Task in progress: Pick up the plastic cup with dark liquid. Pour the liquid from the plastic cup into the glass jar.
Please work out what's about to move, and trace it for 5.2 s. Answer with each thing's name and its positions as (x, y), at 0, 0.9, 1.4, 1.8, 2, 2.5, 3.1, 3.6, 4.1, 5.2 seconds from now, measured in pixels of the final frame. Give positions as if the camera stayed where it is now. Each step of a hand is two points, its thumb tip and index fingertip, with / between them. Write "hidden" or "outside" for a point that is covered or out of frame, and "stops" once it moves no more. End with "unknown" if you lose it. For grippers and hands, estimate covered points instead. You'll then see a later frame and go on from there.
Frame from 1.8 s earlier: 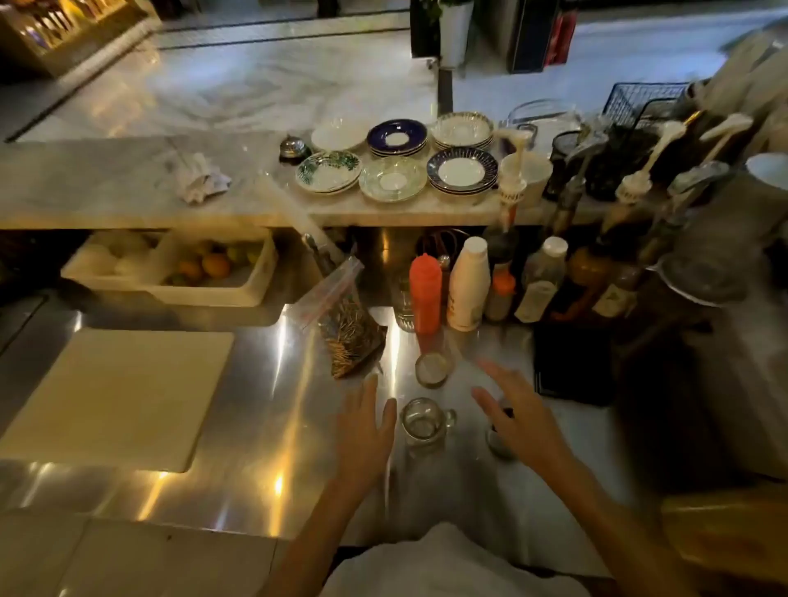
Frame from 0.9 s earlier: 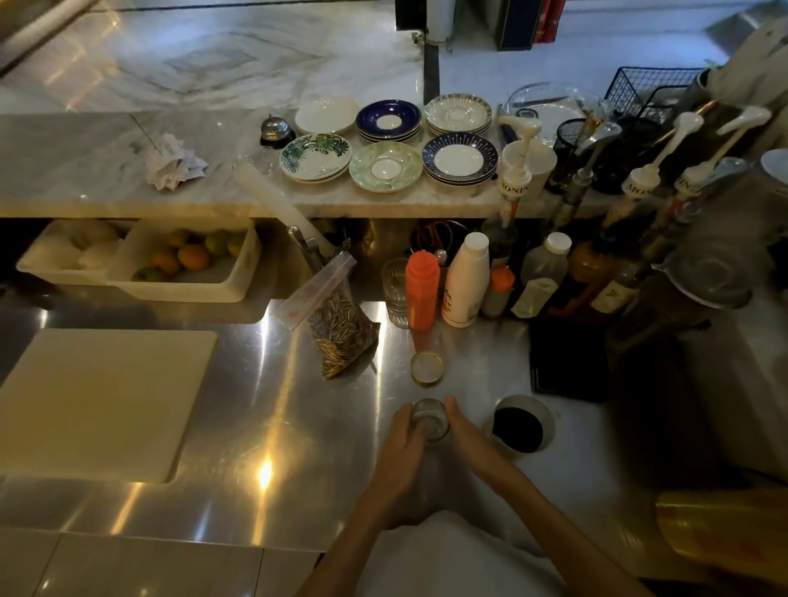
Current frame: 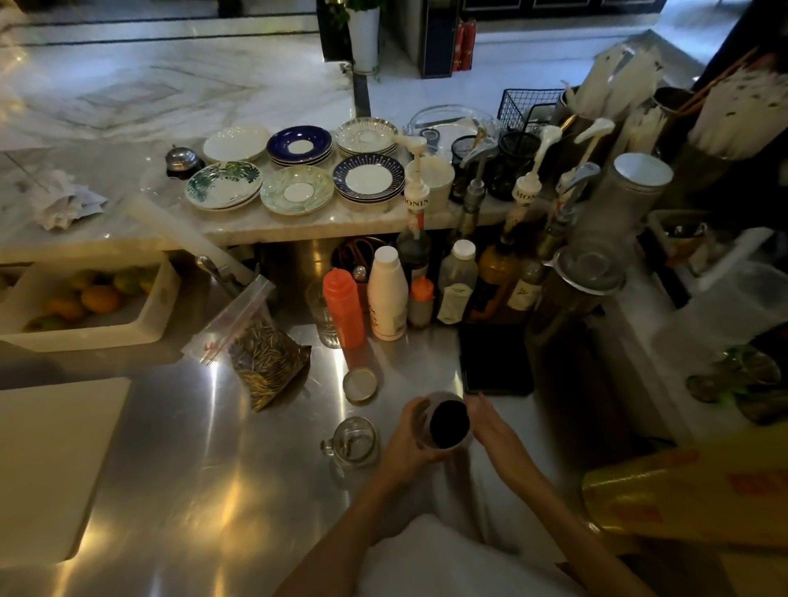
glass jar with handle: (355, 443) (355, 443) (355, 443) (363, 441) (373, 435) (349, 267) (353, 153) (368, 145) (385, 143) (421, 144)
translucent plastic measuring cup: (445, 423) (443, 421) (456, 392) (446, 392) (458, 375) (408, 180) (385, 1) outside outside outside
left hand: (459, 454)/(434, 403) (444, 439)/(422, 382) (384, 454)/(356, 369) (377, 472)/(364, 417) (393, 466)/(373, 411) (380, 292)/(345, 252) (400, 185)/(350, 157) (420, 169)/(359, 135) (432, 174)/(370, 140) (458, 176)/(393, 135)
right hand: (471, 402)/(467, 393) (442, 433)/(457, 381) (444, 422)/(459, 349) (437, 424)/(445, 353) (445, 408)/(457, 336) (425, 236)/(407, 143) (417, 95)/outside (438, 90)/outside (451, 85)/outside (486, 71)/outside

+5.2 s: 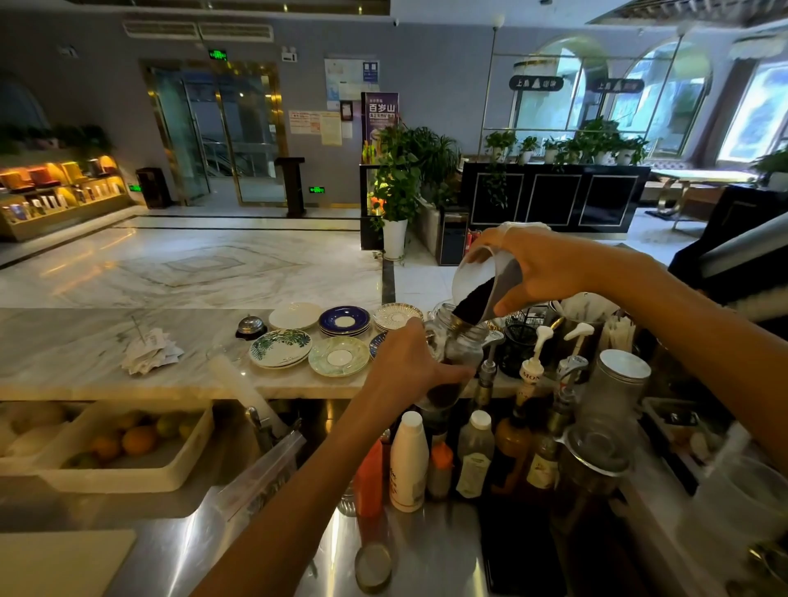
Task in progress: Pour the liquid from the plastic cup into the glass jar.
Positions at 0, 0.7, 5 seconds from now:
glass jar with handle: (453, 354) (449, 355) (452, 325)
translucent plastic measuring cup: (489, 283) (484, 278) (475, 210)
left hand: (476, 369)/(430, 336) (477, 365)/(430, 337) (475, 327)/(432, 292)
right hand: (491, 310)/(465, 257) (486, 304)/(459, 251) (500, 257)/(470, 228)

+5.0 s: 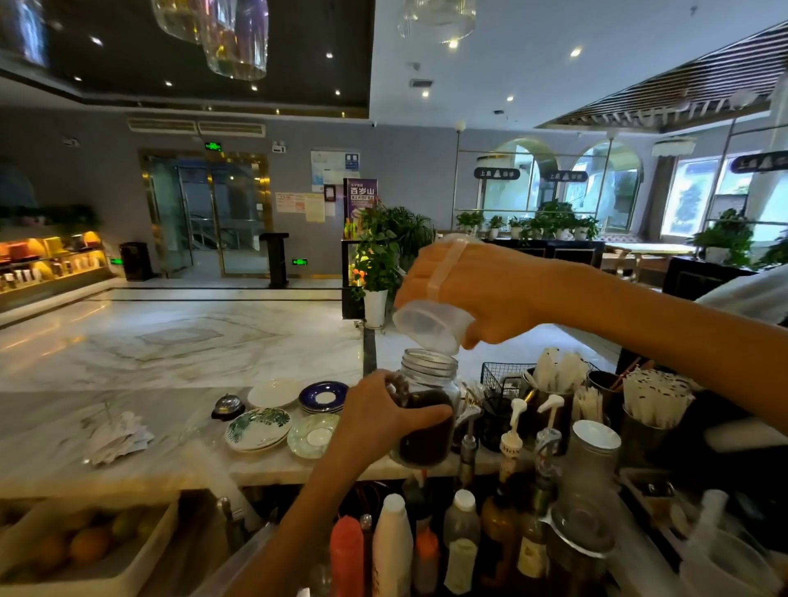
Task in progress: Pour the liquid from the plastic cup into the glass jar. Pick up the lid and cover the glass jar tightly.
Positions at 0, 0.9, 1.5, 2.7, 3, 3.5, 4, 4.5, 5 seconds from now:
glass jar with handle: (426, 409) (401, 446) outside outside outside outside outside outside outside
translucent plastic measuring cup: (437, 315) (420, 359) outside outside stops
gold metal jar lid: (376, 596) (376, 596) (376, 596) (376, 596) outside outside outside outside outside
left hand: (447, 410)/(408, 376) (420, 454)/(387, 414) outside outside outside outside outside outside outside
right hand: (464, 346)/(438, 320) (427, 407)/(394, 322) outside outside outside outside outside outside outside

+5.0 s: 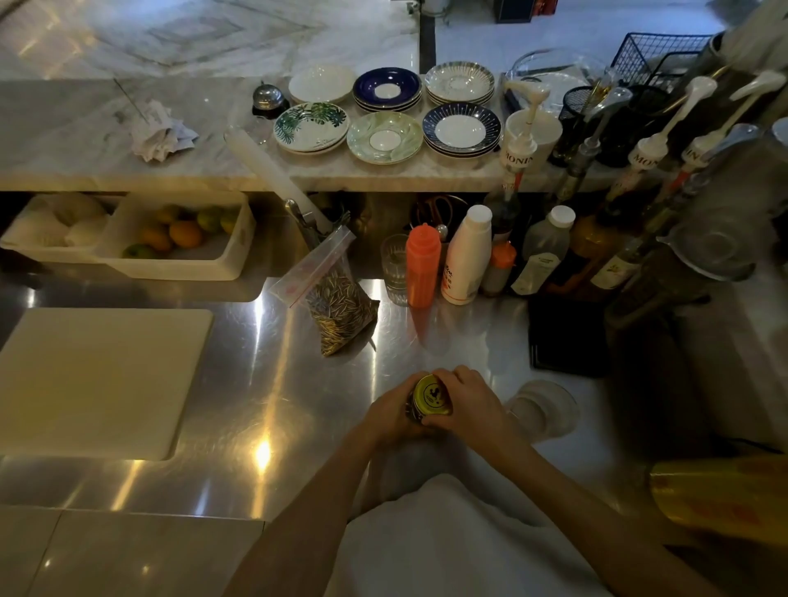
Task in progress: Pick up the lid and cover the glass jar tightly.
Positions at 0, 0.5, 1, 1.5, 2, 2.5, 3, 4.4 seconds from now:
gold metal jar lid: (431, 395) (431, 395) (431, 397) (430, 396) (423, 404) (421, 410) (426, 411) (433, 408)
left hand: (444, 428)/(436, 374) (445, 430)/(436, 375) (443, 431)/(434, 375) (441, 431)/(433, 374) (422, 413)/(418, 386) (416, 410)/(408, 393) (425, 413)/(426, 400) (442, 433)/(440, 380)
right hand: (423, 419)/(433, 372) (424, 413)/(436, 364) (427, 408)/(441, 353) (431, 402)/(442, 350) (414, 411)/(414, 389) (412, 409)/(411, 400) (418, 406)/(418, 399) (519, 420)/(554, 364)

